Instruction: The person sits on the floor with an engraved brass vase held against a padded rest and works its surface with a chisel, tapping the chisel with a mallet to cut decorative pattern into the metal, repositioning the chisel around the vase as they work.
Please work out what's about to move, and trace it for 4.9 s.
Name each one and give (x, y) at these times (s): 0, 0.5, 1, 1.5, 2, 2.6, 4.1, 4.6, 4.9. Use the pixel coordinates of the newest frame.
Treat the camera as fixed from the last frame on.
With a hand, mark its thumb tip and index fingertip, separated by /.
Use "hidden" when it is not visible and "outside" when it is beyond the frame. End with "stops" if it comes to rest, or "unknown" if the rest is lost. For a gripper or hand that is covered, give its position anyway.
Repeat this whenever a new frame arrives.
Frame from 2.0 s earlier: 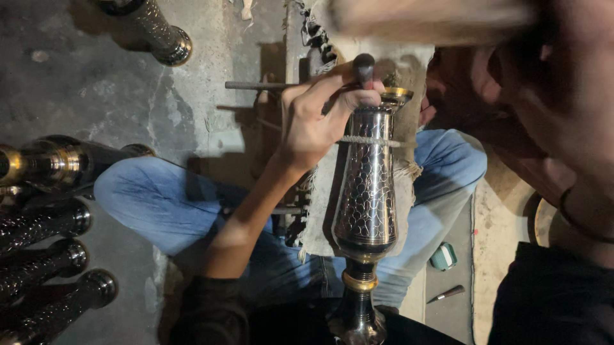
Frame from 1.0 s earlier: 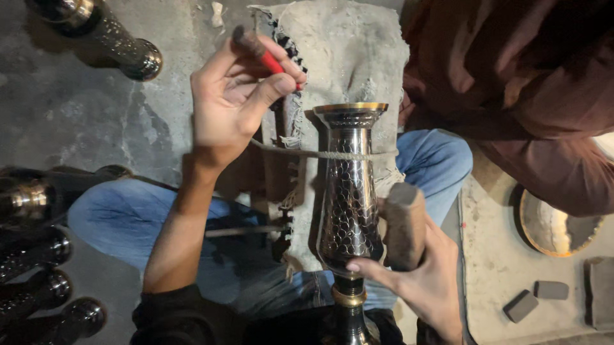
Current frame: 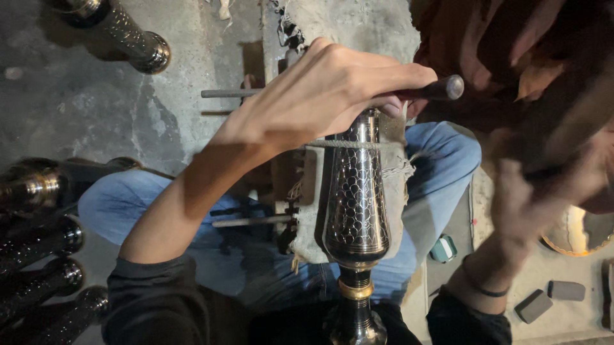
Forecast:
red-handled metal chisel: (422, 92) (421, 99) (386, 89) (368, 81) (402, 85) (395, 84) (398, 92) (381, 99) (357, 82)
wooden stick mallet: (571, 115) (572, 116) (449, 62) (421, 33) (540, 69) (512, 63) (574, 108) (467, 70) (405, 35)
left hand: (389, 97)/(429, 71) (393, 96)/(428, 81) (371, 100)/(393, 73) (360, 101)/(370, 90) (383, 91)/(407, 69) (383, 99)/(393, 73) (373, 101)/(405, 81) (364, 107)/(379, 92) (357, 106)/(363, 89)
right hand: (512, 149)/(575, 128) (490, 125)/(554, 79) (488, 101)/(525, 25) (454, 89)/outside (489, 121)/(539, 83) (505, 126)/(547, 94) (529, 128)/(566, 86) (505, 76)/(508, 7) (477, 59)/(439, 27)

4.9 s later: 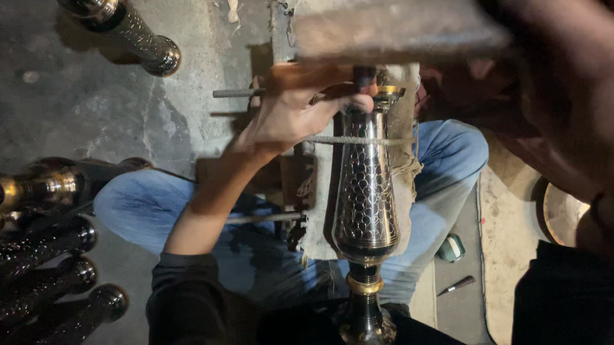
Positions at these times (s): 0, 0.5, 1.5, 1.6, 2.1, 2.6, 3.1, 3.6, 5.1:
red-handled metal chisel: (364, 81) (363, 80) (368, 83) (369, 87) (366, 99) (360, 93) (378, 82) (403, 82) (424, 91)
wooden stick mallet: (413, 34) (454, 22) (484, 54) (460, 62) (503, 75) (422, 66) (481, 158) (471, 135) (540, 67)
left hand: (364, 105)/(370, 88) (361, 97)/(371, 73) (364, 97)/(375, 72) (363, 97)/(377, 72) (349, 98)/(361, 93) (345, 96)/(352, 82) (383, 108)/(387, 77) (394, 100)/(416, 70) (393, 100)/(418, 78)
right hand: (484, 56)/(446, 25) (494, 56)/outside (505, 104)/(529, 39) (499, 102)/(518, 40) (475, 88)/(480, 26) (506, 102)/(485, 27) (440, 164)/(473, 144) (432, 163)/(460, 147) (535, 118)/(566, 71)

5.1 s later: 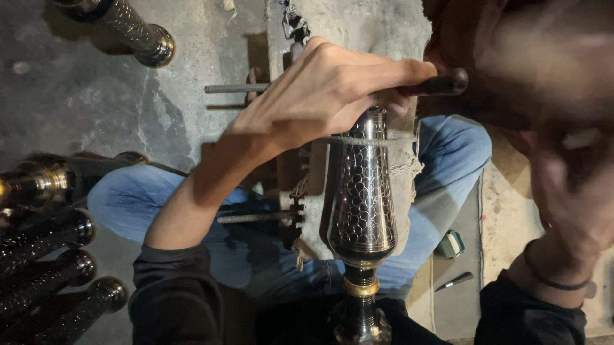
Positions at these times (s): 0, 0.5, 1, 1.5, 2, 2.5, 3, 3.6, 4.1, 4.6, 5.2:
red-handled metal chisel: (427, 87) (421, 88) (422, 91) (419, 90) (419, 90) (410, 91) (414, 94) (414, 90) (418, 88) (436, 90) (430, 95)
wooden stick mallet: (552, 62) (521, 73) (581, 84) (589, 94) (587, 86) (519, 92) (599, 97) (506, 96) (551, 90) (567, 87) (542, 99)
left hand: (394, 96)/(420, 74) (388, 95)/(419, 72) (390, 97)/(429, 71) (375, 90)/(421, 74) (381, 98)/(423, 75) (376, 94)/(423, 77) (379, 92)/(424, 81) (387, 95)/(426, 77) (389, 100)/(428, 75) (410, 104)/(445, 74) (400, 106)/(439, 79)
right hand: (544, 116)/(580, 68) (524, 110)/(554, 78) (520, 119)/(588, 69) (525, 112)/(557, 78) (530, 121)/(575, 69) (526, 116)/(571, 68) (533, 114)/(570, 80) (498, 126)/(543, 71) (526, 126)/(556, 90) (498, 130)/(541, 113) (541, 146)/(564, 118)

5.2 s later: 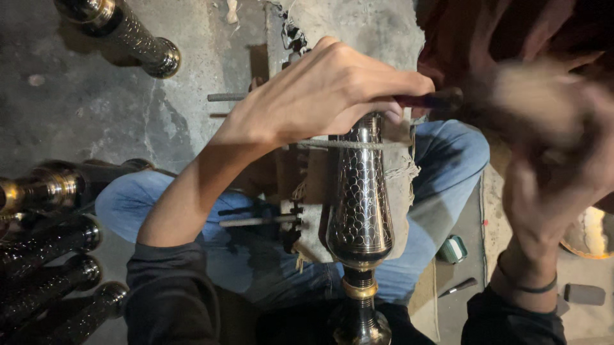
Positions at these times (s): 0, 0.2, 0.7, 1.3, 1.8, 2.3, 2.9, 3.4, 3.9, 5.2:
red-handled metal chisel: (424, 101) (424, 98) (424, 98) (435, 107) (428, 110) (366, 56) (279, 67) (300, 54) (433, 79) (435, 126)
wooden stick mallet: (537, 103) (572, 133) (580, 135) (582, 134) (541, 131) (472, 172) (385, 322) (389, 321) (468, 265) (451, 193)
engraved brass vase: (360, 219) (360, 219) (360, 219) (360, 219) (360, 219) (360, 219) (354, 209) (354, 210) (357, 218) (357, 218)
left hand: (396, 112)/(432, 85) (399, 111)/(431, 82) (394, 109)/(428, 81) (399, 106)/(435, 93) (383, 100)/(436, 92) (369, 77)/(387, 51) (297, 85)/(291, 66) (315, 78)/(314, 54) (405, 103)/(439, 63) (400, 125)/(423, 114)
right hand: (538, 150)/(559, 122) (520, 127)/(559, 97) (532, 133)/(567, 116) (532, 142)/(587, 120) (515, 151)/(578, 130) (456, 200)/(469, 179) (386, 329)/(384, 303) (383, 323)/(386, 299) (426, 269)/(438, 250) (431, 235)/(456, 204)

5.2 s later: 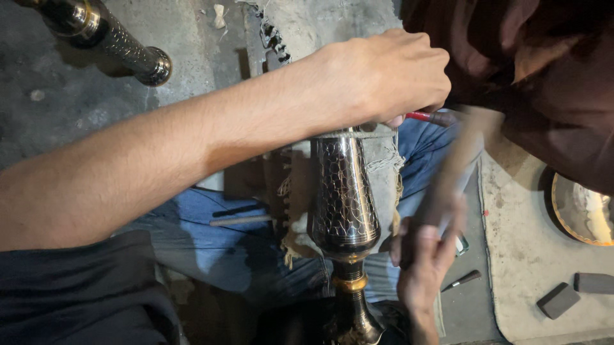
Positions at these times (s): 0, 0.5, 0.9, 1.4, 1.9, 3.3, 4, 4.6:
wooden stick mallet: (446, 184) (436, 186) (463, 177) (491, 151) (459, 160) (533, 181) (513, 130) (490, 145)
left hand: (390, 118)/(411, 105) (386, 122)/(422, 116) (390, 116)/(424, 100) (395, 114)/(427, 100) (397, 119)/(435, 103) (398, 121)/(427, 111) (393, 114)/(412, 97) (400, 108)/(411, 107)
right hand: (428, 228)/(453, 195) (427, 229)/(469, 204) (441, 223)/(483, 194) (416, 201)/(490, 178) (415, 202)/(480, 173) (442, 194)/(532, 186) (450, 191)/(541, 167) (451, 180)/(538, 183)

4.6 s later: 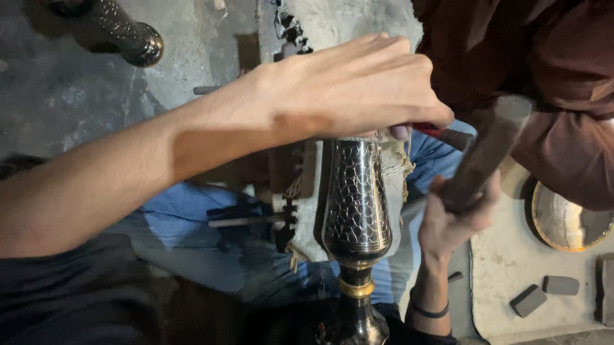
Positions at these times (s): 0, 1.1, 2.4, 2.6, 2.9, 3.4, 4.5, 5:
red-handled metal chisel: (439, 133) (437, 130) (426, 136) (421, 138) (421, 127) (416, 127) (413, 137) (409, 132)
wooden stick mallet: (485, 155) (495, 187) (545, 190) (550, 201) (545, 150) (479, 142) (462, 166) (483, 163)
left hand: (411, 115)/(421, 115) (403, 106)/(424, 107) (395, 115)/(423, 122) (392, 115)/(421, 122) (383, 111)/(417, 111) stops
right hand: (444, 186)/(526, 194) (465, 174)/(515, 166) (464, 159)/(499, 157) (468, 167)/(498, 169) (479, 165)/(513, 164) (482, 173)/(515, 147) (471, 182)/(509, 161) (515, 164)/(530, 162)

